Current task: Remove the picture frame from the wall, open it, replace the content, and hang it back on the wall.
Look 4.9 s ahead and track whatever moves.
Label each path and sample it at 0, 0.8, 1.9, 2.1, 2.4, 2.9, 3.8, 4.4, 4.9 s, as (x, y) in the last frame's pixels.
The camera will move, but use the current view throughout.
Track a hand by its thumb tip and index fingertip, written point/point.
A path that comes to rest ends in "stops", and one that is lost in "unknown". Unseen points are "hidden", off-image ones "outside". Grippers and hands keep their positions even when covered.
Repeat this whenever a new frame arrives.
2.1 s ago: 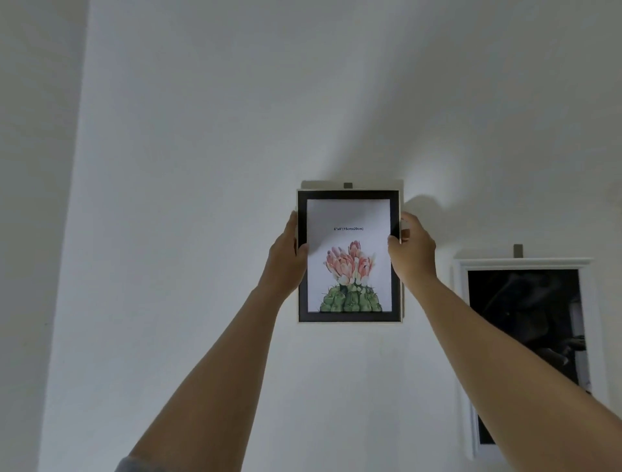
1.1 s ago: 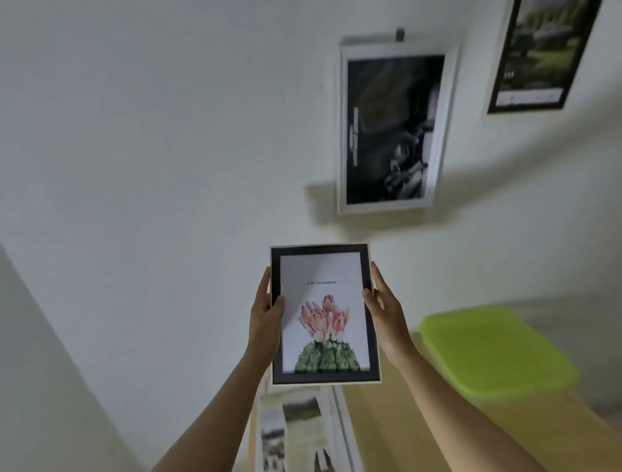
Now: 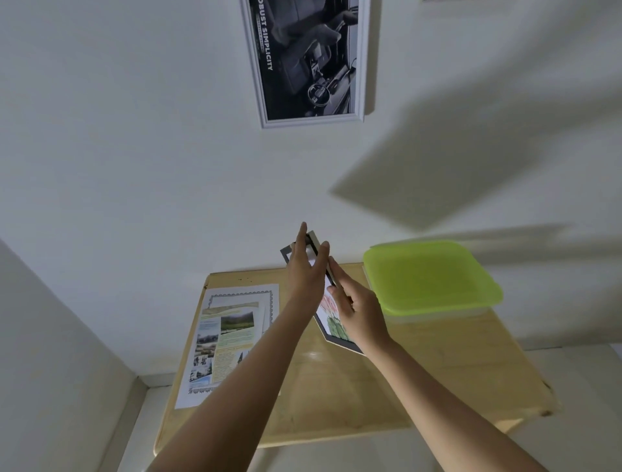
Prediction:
black and grey picture frame: (326, 297) (297, 322) (341, 379) (341, 379) (342, 378) (341, 380) (340, 379) (340, 374) (337, 372)
brown backing board with stand: hidden (297, 322) (342, 379) (341, 380) (342, 379) (341, 381) (340, 379) (338, 374) (338, 374)
left hand: (325, 242)/(304, 221) (241, 273)/(237, 260) (296, 372)/(294, 356) (298, 371)/(293, 357) (306, 371)/(297, 357) (307, 378)/(300, 366) (307, 387)/(299, 371) (310, 396)/(296, 372) (309, 394)/(294, 369)
right hand: (334, 286)/(331, 257) (335, 303)/(335, 288) (374, 367)/(377, 351) (374, 367)/(378, 351) (368, 363)/(375, 349) (372, 362)/(376, 354) (370, 375)/(378, 358) (345, 431)/(346, 418) (350, 425)/(348, 403)

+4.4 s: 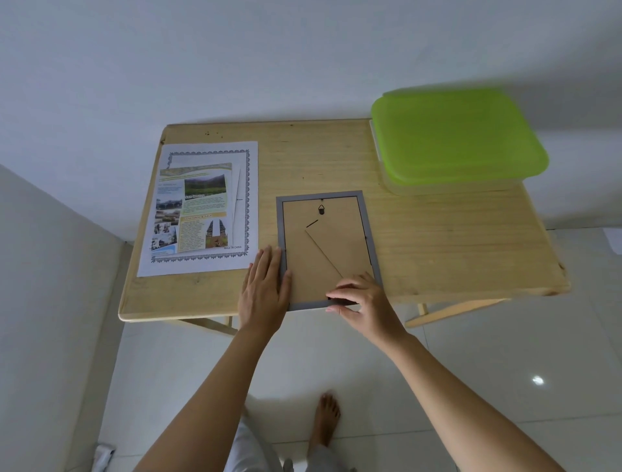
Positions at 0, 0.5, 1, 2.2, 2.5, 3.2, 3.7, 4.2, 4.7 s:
brown backing board with stand: (327, 250) (327, 250) (327, 250) (321, 248) (323, 243) (423, 265) (420, 252) stops
left hand: (289, 272)/(274, 246) (288, 270)/(273, 243) (285, 268)/(271, 241) (280, 268)/(270, 239) (275, 269)/(268, 239) (284, 270)/(272, 242) (283, 270)/(272, 241) (278, 270)/(271, 240) (276, 269)/(270, 239)
right hand: (326, 306)/(329, 294) (333, 302)/(333, 280) (316, 200)/(318, 187) (310, 241)/(329, 224) (313, 233)/(329, 217) (418, 258)/(434, 246) (379, 251)/(397, 236) (307, 270)/(360, 248) (323, 265)/(342, 251)

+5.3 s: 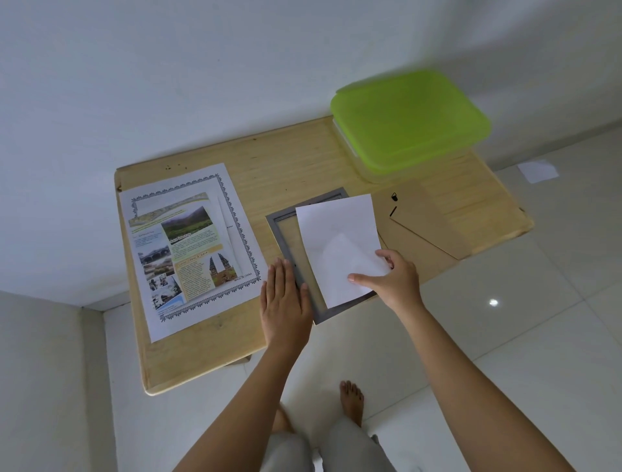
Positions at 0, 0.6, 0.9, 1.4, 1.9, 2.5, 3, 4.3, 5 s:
cactus flower print with white back: (341, 248) (335, 248) (391, 234) (427, 227) (465, 214) (473, 209) (479, 205) stops
magazine page with landscape photos: (183, 249) (183, 249) (183, 249) (183, 249) (183, 249) (183, 249) (183, 249) (192, 246) (214, 232)
left hand: (303, 284)/(282, 258) (305, 281)/(283, 261) (300, 284)/(283, 268) (300, 283)/(282, 267) (298, 284)/(283, 267) (298, 283)/(281, 268) (270, 276)/(260, 262) (175, 326)/(151, 313) (175, 271)/(154, 256)
right hand: (351, 274)/(375, 250) (377, 258)/(379, 239) (447, 228)/(447, 215) (487, 224)/(490, 212) (465, 222)/(469, 207) (462, 220)/(462, 206) (396, 223)/(390, 209) (223, 264)/(235, 255) (253, 228)/(245, 212)

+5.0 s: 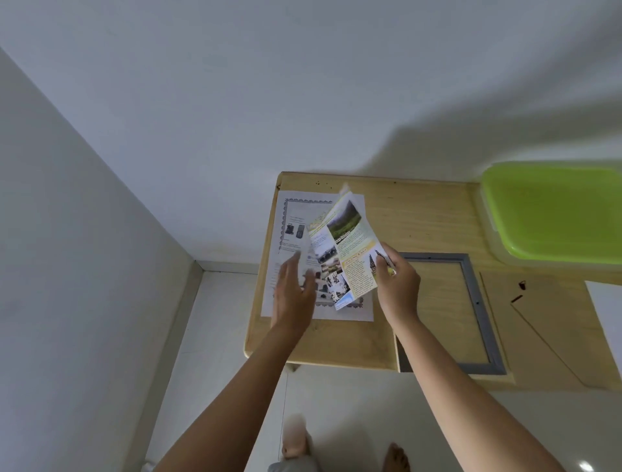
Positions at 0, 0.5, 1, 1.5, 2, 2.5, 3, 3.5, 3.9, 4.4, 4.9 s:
brown backing board with stand: (542, 328) (542, 328) (542, 328) (542, 328) (542, 328) (542, 328) (542, 328) (538, 326) (550, 329) (452, 317) (440, 308)
magazine page with landscape photos: (346, 249) (421, 237) (446, 277) (455, 324) (443, 323) (440, 309) (442, 310) (445, 310) (445, 310) (445, 310) hidden
left hand: (311, 268)/(299, 249) (429, 231)/(395, 192) (431, 263)/(423, 226) (422, 311)/(413, 289) (407, 314)/(393, 297) (404, 322)/(388, 298) (405, 324)/(391, 302) (411, 334)/(391, 306) (407, 335)/(389, 305) stops
right hand: (382, 259)/(379, 243) (443, 285)/(440, 255) (471, 279)/(471, 259) (493, 320)/(494, 304) (456, 331)/(454, 310) (429, 326)/(427, 303) (450, 316)/(449, 291) (531, 319)/(544, 307) (545, 323)/(552, 311) (451, 304)/(454, 298) (436, 295)/(443, 288)

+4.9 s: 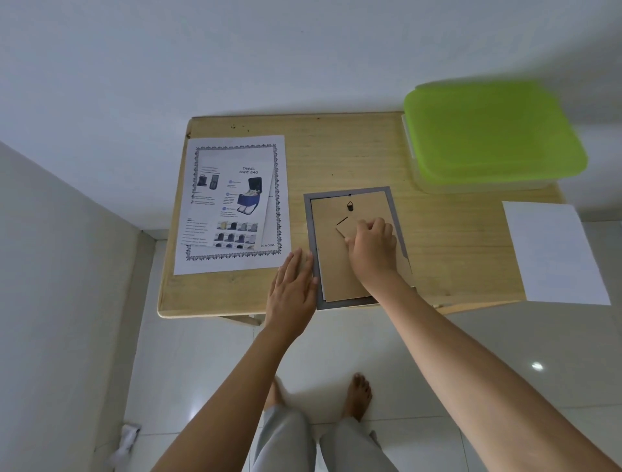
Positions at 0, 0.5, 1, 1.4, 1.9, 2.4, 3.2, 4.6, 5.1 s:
left hand: (315, 277)/(308, 248) (314, 278)/(307, 250) (314, 277)/(307, 250) (315, 278)/(306, 250) (314, 278)/(305, 251) (314, 272)/(307, 249) (314, 244)/(305, 240) (319, 244)/(310, 244) (311, 222)/(303, 203)
right hand: (351, 233)/(360, 225) (345, 243)/(359, 224) (355, 266)/(373, 236) (363, 292)/(402, 244) (361, 292)/(402, 247) (365, 285)/(402, 248) (399, 231)/(398, 229) (391, 230)/(398, 231) (355, 215)/(361, 201)

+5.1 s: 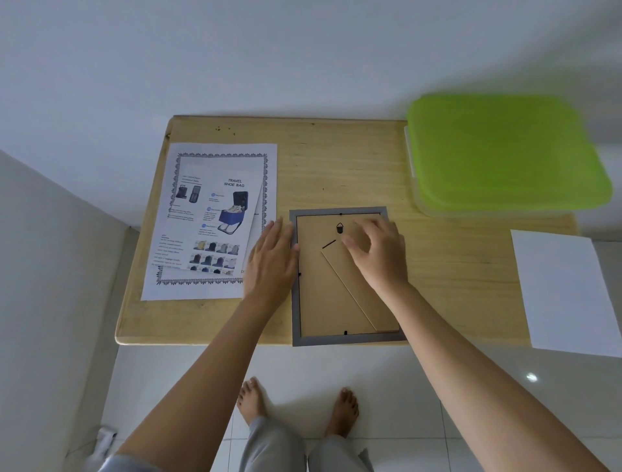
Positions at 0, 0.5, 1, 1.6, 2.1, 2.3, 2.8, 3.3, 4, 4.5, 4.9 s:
black and grey picture frame: (345, 274) (345, 274) (345, 274) (345, 274) (343, 274) (343, 275) (346, 274) (353, 272) (407, 149) (138, 139) outside
magazine page with landscape photos: hidden hidden hidden hidden hidden hidden hidden hidden hidden (143, 138) outside
left hand: (295, 243)/(288, 220) (295, 244)/(286, 218) (293, 243)/(286, 218) (293, 243)/(286, 217) (294, 243)/(286, 217) (293, 244)/(286, 217) (294, 242)/(287, 218) (301, 234)/(298, 215) (411, 72)/(346, 7) outside outside
right hand: (345, 238)/(352, 221) (334, 231)/(343, 211) (333, 231)/(341, 215) (332, 231)/(340, 217) (384, 262)/(394, 246) (386, 271)/(396, 255) (386, 266)/(397, 250) (398, 262)/(408, 243) (433, 190)/(434, 147) (198, 147)/(185, 106) (12, 3)/outside

